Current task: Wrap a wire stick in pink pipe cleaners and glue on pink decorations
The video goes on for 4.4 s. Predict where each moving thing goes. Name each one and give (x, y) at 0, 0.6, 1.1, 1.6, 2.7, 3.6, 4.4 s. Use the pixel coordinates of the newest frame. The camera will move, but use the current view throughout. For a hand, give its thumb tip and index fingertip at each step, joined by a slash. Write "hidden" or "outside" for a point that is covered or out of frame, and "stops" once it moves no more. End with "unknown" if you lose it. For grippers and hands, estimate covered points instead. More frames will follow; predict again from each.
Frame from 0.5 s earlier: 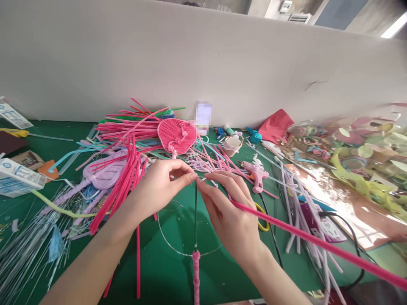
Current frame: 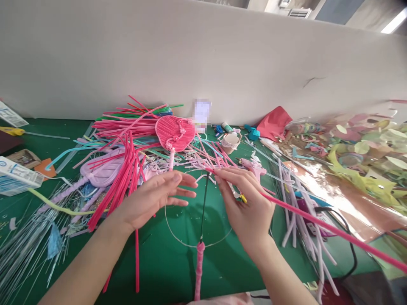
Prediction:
wire hoop frame with pink handle: (202, 230) (212, 225) (193, 192) (199, 191) (199, 194) (197, 183) (200, 186)
long pink pipe cleaner: (299, 212) (302, 205) (298, 228) (299, 244) (283, 223) (255, 223) (273, 243)
left hand: (183, 175)/(194, 184) (211, 244)/(209, 239) (191, 207)/(190, 214) (196, 206)/(198, 212) (196, 207)/(196, 212) (202, 202)/(196, 199) (200, 200)/(202, 205)
right hand: (221, 179)/(212, 175) (218, 182)/(214, 178) (230, 215)/(230, 216) (213, 215)/(206, 219) (211, 214)/(205, 216) (209, 213)/(212, 214) (206, 214)/(208, 217)

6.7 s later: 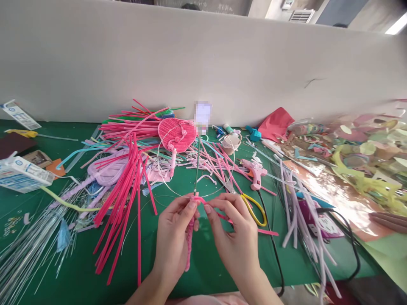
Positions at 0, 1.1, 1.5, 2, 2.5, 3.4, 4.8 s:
wire hoop frame with pink handle: (196, 182) (194, 180) (196, 182) (199, 186) (199, 186) (196, 184) (187, 186)
long pink pipe cleaner: (232, 222) (221, 216) (238, 213) (269, 181) (266, 184) (257, 192) (221, 224)
left hand: (197, 198)/(198, 199) (195, 197)/(195, 197) (196, 198)/(196, 196) (193, 197)/(198, 196) (194, 197)/(194, 197) (194, 197)/(193, 197) (187, 196)/(188, 207)
right hand: (211, 206)/(207, 208) (210, 205)/(206, 207) (219, 200)/(211, 202) (218, 185)/(207, 197) (209, 191)/(206, 199) (203, 197)/(202, 202) (199, 208)/(197, 213)

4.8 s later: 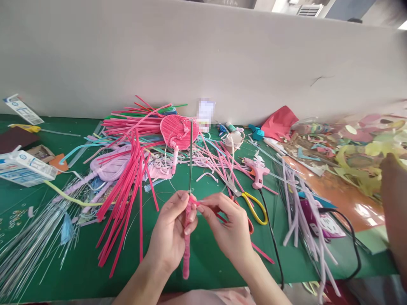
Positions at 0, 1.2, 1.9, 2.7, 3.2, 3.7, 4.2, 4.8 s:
wire hoop frame with pink handle: (190, 183) (226, 263) (213, 228) (186, 171) (183, 169) (179, 168) (174, 168) (218, 222)
long pink pipe cleaner: (224, 221) (210, 237) (198, 214) (202, 169) (233, 167) (232, 188) (221, 204) (208, 204)
left hand: (190, 193)/(190, 203) (212, 272)/(206, 245) (209, 228)/(201, 215) (185, 185)/(180, 180) (182, 182)/(178, 186) (179, 182)/(173, 180) (175, 177)/(171, 190) (209, 227)/(197, 231)
right hand: (201, 205)/(199, 210) (209, 229)/(208, 228) (197, 189)/(199, 196) (215, 161)/(212, 171) (215, 169)/(214, 177) (216, 183)/(210, 187) (211, 200)/(204, 202) (209, 200)/(207, 200)

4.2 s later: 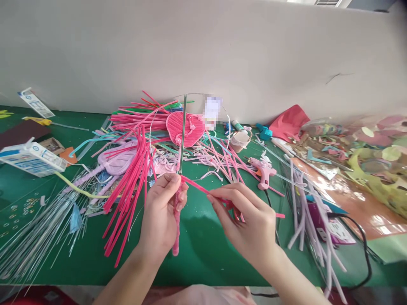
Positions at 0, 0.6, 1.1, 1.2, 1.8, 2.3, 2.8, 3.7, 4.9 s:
wire hoop frame with pink handle: (181, 164) (224, 220) (216, 235) (216, 235) (220, 266) (220, 247) (192, 186) (205, 165) (200, 162)
long pink pipe cleaner: (228, 202) (214, 202) (212, 211) (212, 211) (216, 210) (198, 197) (258, 183) (211, 182) (227, 201)
left hand: (182, 173)/(177, 186) (216, 225)/(203, 228) (205, 240)/(195, 242) (205, 240)/(195, 245) (211, 266)/(197, 265) (211, 247)/(202, 248) (198, 184)/(194, 186) (200, 182)/(198, 176) (194, 178)/(194, 178)
right hand: (217, 198)/(210, 200) (216, 198)/(213, 198) (216, 203)/(214, 207) (216, 202)/(212, 204) (218, 202)/(217, 207) (202, 184)/(198, 192) (207, 198)/(207, 221) (210, 188)/(214, 179) (212, 188)/(209, 184)

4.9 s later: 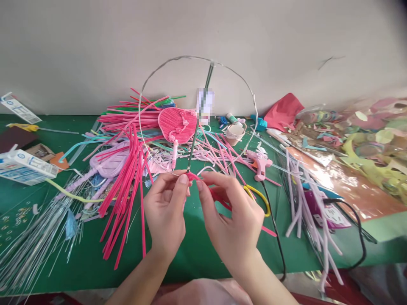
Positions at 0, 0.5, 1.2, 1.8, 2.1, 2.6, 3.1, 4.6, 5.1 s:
wire hoop frame with pink handle: (190, 158) (191, 157) (184, 157) (210, 190) (204, 186) (216, 201) (212, 207) (179, 170) (190, 159)
long pink pipe cleaner: (219, 197) (213, 202) (208, 190) (216, 210) (219, 211) (213, 211) (211, 206) (204, 162) (210, 181)
left hand: (185, 175)/(185, 176) (189, 175)/(188, 177) (186, 171)/(188, 177) (202, 202)/(201, 207) (200, 197)/(199, 204) (207, 213)/(204, 217) (205, 216)/(198, 225) (187, 169)/(184, 172) (184, 169)/(184, 176)
right hand: (204, 184)/(200, 180) (203, 190)/(193, 184) (204, 188)/(194, 188) (222, 203)/(218, 214) (227, 206)/(224, 218) (213, 204)/(218, 206) (216, 204)/(213, 204) (224, 165)/(209, 160) (205, 181)/(189, 171)

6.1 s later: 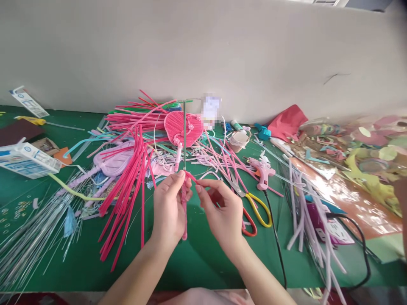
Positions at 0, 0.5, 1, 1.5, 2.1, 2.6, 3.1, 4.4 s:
wire hoop frame with pink handle: (184, 161) (202, 169) (223, 196) (205, 188) (201, 182) (202, 178) (205, 180) (208, 188)
long pink pipe cleaner: (200, 184) (205, 188) (216, 207) (209, 199) (201, 192) (199, 189) (201, 193) (209, 212)
left hand: (187, 171)/(187, 182) (201, 179)/(204, 193) (218, 200)/(212, 218) (212, 204)/(198, 223) (193, 193)/(197, 195) (194, 189)/(197, 198) (199, 189)/(200, 198) (205, 195)/(200, 212)
right hand: (200, 187)/(196, 187) (205, 190)/(205, 188) (217, 197)/(219, 199) (211, 199)/(213, 200) (211, 189)/(210, 192) (217, 192)/(202, 191) (224, 200)/(205, 196) (214, 211)/(209, 212)

